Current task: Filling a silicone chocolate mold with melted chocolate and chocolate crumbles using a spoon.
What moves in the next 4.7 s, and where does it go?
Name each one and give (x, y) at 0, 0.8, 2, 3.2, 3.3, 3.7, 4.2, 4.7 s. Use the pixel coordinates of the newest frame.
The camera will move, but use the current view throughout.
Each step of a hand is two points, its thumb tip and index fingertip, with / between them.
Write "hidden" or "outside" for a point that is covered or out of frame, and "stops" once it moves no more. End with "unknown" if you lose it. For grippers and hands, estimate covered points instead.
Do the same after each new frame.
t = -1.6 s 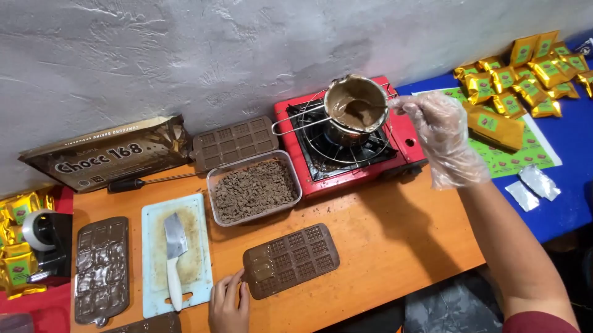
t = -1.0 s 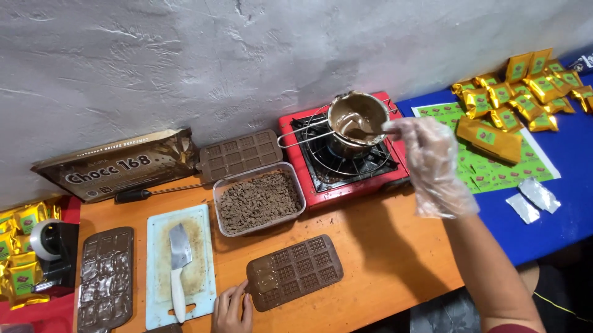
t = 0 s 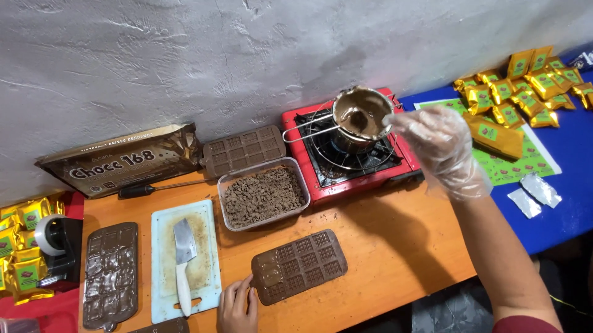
metal spoon: (376, 123) (386, 116) (374, 125) (376, 124) (378, 114) (381, 114) (390, 108) (394, 109)
right hand: (388, 118)/(404, 120) (408, 122)/(399, 113) (400, 126)/(389, 124) (393, 119)/(382, 121) (400, 111)/(388, 110) (408, 109)/(396, 111) (408, 108)/(400, 106) (409, 92)/(402, 102)

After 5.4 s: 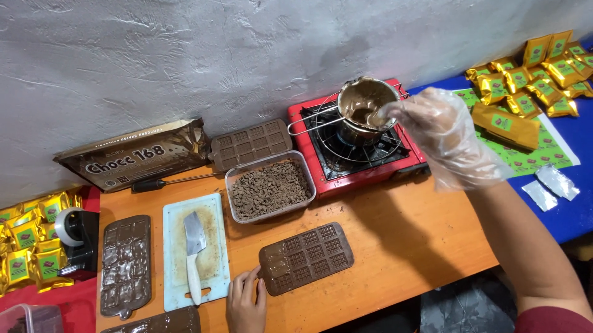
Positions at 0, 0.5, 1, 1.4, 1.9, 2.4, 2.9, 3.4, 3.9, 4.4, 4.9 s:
metal spoon: (384, 116) (393, 110) (389, 96) (397, 107) (401, 116) (398, 109) (400, 106) (399, 112) (327, 231) (313, 263) (302, 274)
right hand: (391, 115)/(382, 111) (419, 101)/(404, 101) (406, 98)/(400, 91) (422, 97)/(407, 100) (432, 100)/(412, 108) (442, 95)/(426, 100) (454, 93)/(436, 104) (450, 95)/(446, 102) (352, 205)/(343, 215) (337, 259)/(331, 257) (325, 279)/(321, 275)

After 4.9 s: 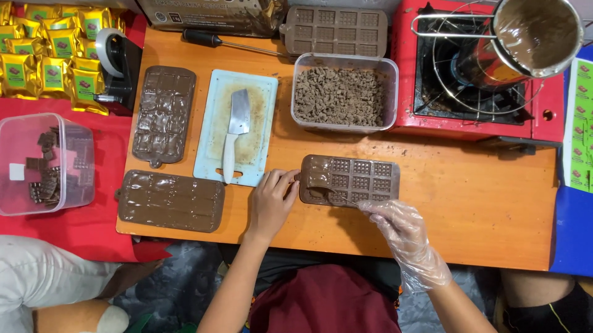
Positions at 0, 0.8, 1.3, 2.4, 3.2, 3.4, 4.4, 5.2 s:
right hand: (368, 214)/(364, 208) (370, 222)/(363, 216) (369, 223)/(363, 216) (364, 227)/(357, 222) (376, 229)/(368, 225) (378, 230)/(368, 226) (368, 220)/(361, 218) (373, 212)/(365, 210)

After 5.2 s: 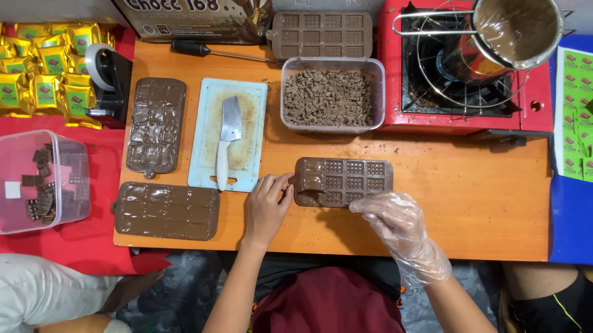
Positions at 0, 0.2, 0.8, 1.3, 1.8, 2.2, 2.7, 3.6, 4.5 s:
metal spoon: (337, 201) (340, 196) (336, 195) (348, 194) (348, 195) (349, 182) (350, 181) (356, 184) (360, 181)
right hand: (364, 212)/(357, 210) (369, 209)/(360, 207) (361, 206)/(355, 203) (377, 207)/(371, 207) (376, 209)/(369, 208) (377, 196)/(369, 193) (376, 194)/(371, 193) (386, 194)/(379, 193) (385, 191)/(378, 190)

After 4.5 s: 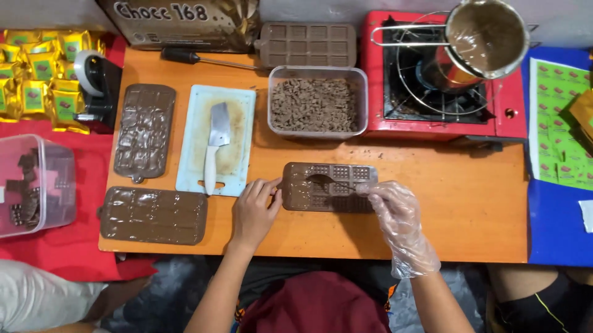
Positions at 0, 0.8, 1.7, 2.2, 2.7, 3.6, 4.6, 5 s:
metal spoon: (345, 184) (335, 182) (317, 183) (316, 181) (322, 193) (323, 194) (379, 155) (349, 115)
right hand: (368, 193)/(362, 193) (361, 193)/(356, 191) (338, 191)/(332, 190) (336, 190)/(333, 191) (348, 202)/(343, 202) (350, 207)/(343, 206) (421, 154)/(408, 151) (380, 113)/(361, 112)

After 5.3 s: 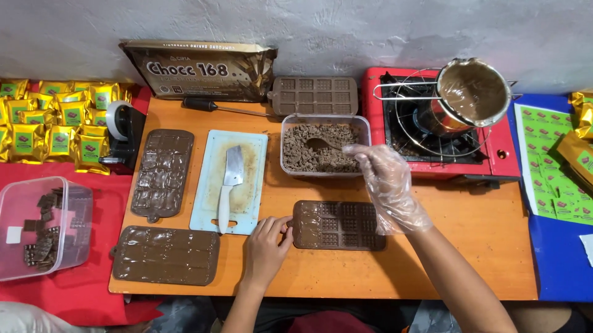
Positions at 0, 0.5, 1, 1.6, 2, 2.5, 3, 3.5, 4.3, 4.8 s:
metal spoon: (340, 148) (333, 163) (335, 161) (358, 150) (364, 148) (459, 104) (520, 96) (500, 103) (502, 105) (504, 107)
right hand: (359, 155)/(349, 152) (359, 160)/(346, 161) (359, 146)/(345, 154) (395, 139)/(375, 144) (408, 137)/(387, 140) (521, 102)/(506, 101) (555, 107)/(539, 100) (532, 114)/(516, 108) (529, 115)/(519, 108) (529, 111)/(522, 106)

